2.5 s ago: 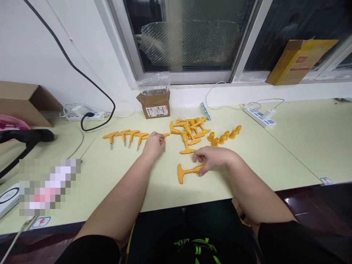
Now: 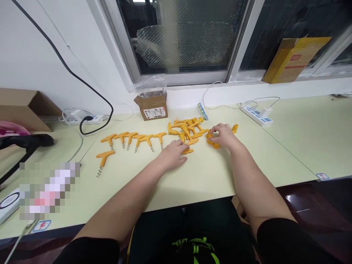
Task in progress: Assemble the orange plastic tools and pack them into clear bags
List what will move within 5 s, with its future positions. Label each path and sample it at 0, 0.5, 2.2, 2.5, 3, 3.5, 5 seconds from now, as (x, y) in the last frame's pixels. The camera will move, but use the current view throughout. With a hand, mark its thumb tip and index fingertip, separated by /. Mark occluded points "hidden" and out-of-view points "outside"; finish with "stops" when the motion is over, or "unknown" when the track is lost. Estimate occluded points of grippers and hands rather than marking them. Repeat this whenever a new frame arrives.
orange T-handle corkscrew: (187, 150) (184, 149) (125, 150) (118, 156) (117, 157) stops
orange T-handle corkscrew: (191, 140) (191, 140) (191, 140) (191, 140) (190, 140) (183, 145) (167, 138)
orange plastic cap: (183, 137) (181, 137) (210, 134) stops
orange plastic cap: hidden hidden hidden (186, 131) (186, 131) (191, 131) (186, 144)
left hand: (185, 158)/(189, 150) (182, 153)/(187, 150) (126, 155)/(114, 146) (121, 157)/(115, 156) (147, 148)/(145, 143) (189, 151)/(187, 140) (174, 141)/(170, 129)
right hand: (211, 138)/(211, 135) (208, 131)/(208, 127) (210, 139)/(211, 135) (206, 138)/(206, 133) (187, 142)/(190, 141) (186, 141)/(190, 128) (184, 146)/(181, 143)

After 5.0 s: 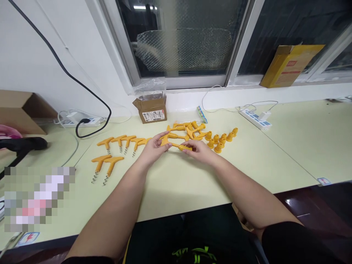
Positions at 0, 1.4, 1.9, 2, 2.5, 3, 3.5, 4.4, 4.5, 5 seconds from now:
orange T-handle corkscrew: (167, 142) (124, 158) (123, 162) stops
orange T-handle corkscrew: hidden hidden (182, 136) (178, 138) (171, 136) (169, 139) (184, 147) (157, 146) (147, 152) hidden
orange plastic cap: (185, 148) (196, 124) hidden hidden hidden hidden hidden hidden hidden hidden
orange plastic cap: hidden hidden (192, 146) (192, 149) (188, 146) (185, 148) (191, 144) (210, 134) stops
left hand: (173, 145)/(169, 133) (126, 163)/(123, 156) (171, 143)/(168, 127) (178, 141)/(177, 130) (174, 138)/(171, 140) (167, 133)/(169, 137) (184, 145)/(184, 146) (160, 149)/(158, 142) (149, 155)/(147, 147) (147, 153)/(144, 146)
right hand: (183, 150)/(181, 147) (196, 130)/(193, 130) (183, 136)/(182, 135) (184, 142)/(185, 142) (184, 141)/(185, 144) (184, 150)/(189, 148) (185, 149)/(184, 142) (206, 141)/(208, 136) (204, 139)/(207, 134) (191, 142)/(191, 139)

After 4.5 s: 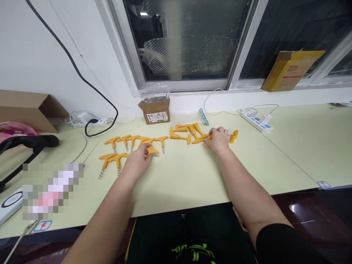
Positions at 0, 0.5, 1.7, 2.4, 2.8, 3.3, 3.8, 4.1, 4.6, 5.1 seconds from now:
orange T-handle corkscrew: (151, 151) hidden (141, 161) stops
bunch of orange plastic caps: (222, 142) (222, 142) (222, 139) (222, 138) (225, 137) (230, 136) (230, 136) (228, 136) stops
left hand: (153, 154)/(151, 147) (151, 152)/(149, 146) (183, 158)/(185, 157) stops
right hand: (206, 141)/(209, 136) (193, 143)/(193, 140) (209, 138)/(214, 129) (212, 131)/(213, 129) (217, 129)/(217, 130) (222, 129)/(222, 130) (217, 137)/(223, 130) (216, 135)/(223, 127) (192, 149)/(190, 139) (186, 151)/(182, 142)

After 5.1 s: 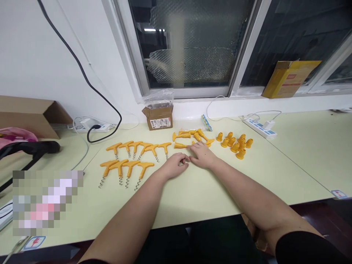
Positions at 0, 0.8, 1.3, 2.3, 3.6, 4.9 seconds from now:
orange T-handle corkscrew: (190, 147) (183, 156) (178, 148) hidden (176, 146) (178, 157)
orange plastic cap: (179, 146) (200, 148) (196, 149) (193, 152) (211, 143) (221, 145)
left hand: (187, 164)/(189, 163) (191, 159)/(189, 152) (185, 150)/(182, 149) unknown
right hand: (190, 157)/(186, 147) (188, 150)/(192, 150) (197, 149)/(199, 147) (194, 156)/(196, 151) (213, 146)/(212, 141) (202, 156)/(199, 149)

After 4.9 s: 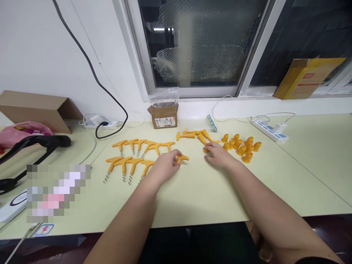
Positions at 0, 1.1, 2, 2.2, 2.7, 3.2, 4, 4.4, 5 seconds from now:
orange T-handle corkscrew: (180, 158) (156, 166) stops
orange T-handle corkscrew: (208, 149) (206, 156) (185, 152) (184, 152) (184, 152) (183, 152) (177, 148) (168, 153) (177, 157)
orange plastic cap: (202, 139) (210, 144) (201, 154) (200, 151) (202, 153) (202, 152) (216, 142) (209, 150) (215, 150)
left hand: (177, 166)/(181, 159) (204, 165)/(198, 151) (197, 155)/(187, 152) (195, 152)/(186, 152) (197, 153)/(187, 153) (195, 152)/(186, 152) (187, 149)/(179, 148) (173, 147)/(170, 146) (181, 161)/(179, 148)
right hand: (205, 157)/(203, 150) (203, 143)/(208, 143) (201, 149)/(203, 156) (201, 154)/(202, 152) (200, 155)/(200, 153) (200, 156)/(199, 152) (213, 144)/(214, 141) (207, 147)/(204, 147) (216, 154)/(217, 149)

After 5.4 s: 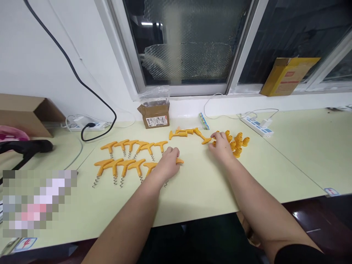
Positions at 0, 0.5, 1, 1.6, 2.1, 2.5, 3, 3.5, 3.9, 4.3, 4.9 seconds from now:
orange T-handle corkscrew: (175, 162) (163, 169) (156, 164) (155, 164) (155, 164) (155, 164) (155, 164) (155, 164) (155, 164) hidden hidden
orange T-handle corkscrew: (206, 140) (207, 139) (198, 150) (195, 169) (187, 157) (184, 155) (180, 150) (182, 153) (184, 150) (176, 149) (174, 160)
orange plastic cap: (198, 132) (198, 131) (202, 141) (195, 153) (197, 151) (196, 149) (207, 139) (205, 144) (218, 135) (217, 142) (218, 141)
left hand: (176, 165)/(178, 160) (165, 171)/(166, 171) (160, 178)/(157, 164) (199, 167)/(192, 162) (190, 158)/(190, 158) (189, 155)/(189, 155) (186, 149)/(186, 148) (183, 140)/(183, 142) (188, 152)/(177, 138) (178, 146)/(174, 143) (175, 157)/(177, 152)
right hand: (210, 145)/(209, 138) (194, 151)/(197, 142) (193, 151)/(194, 149) (193, 153)/(192, 152) (193, 150)/(197, 153) (197, 151)/(196, 148) (209, 135)/(209, 136) (203, 145)/(207, 143) (214, 136)/(216, 131) (213, 146)/(214, 143) (215, 145)/(216, 140)

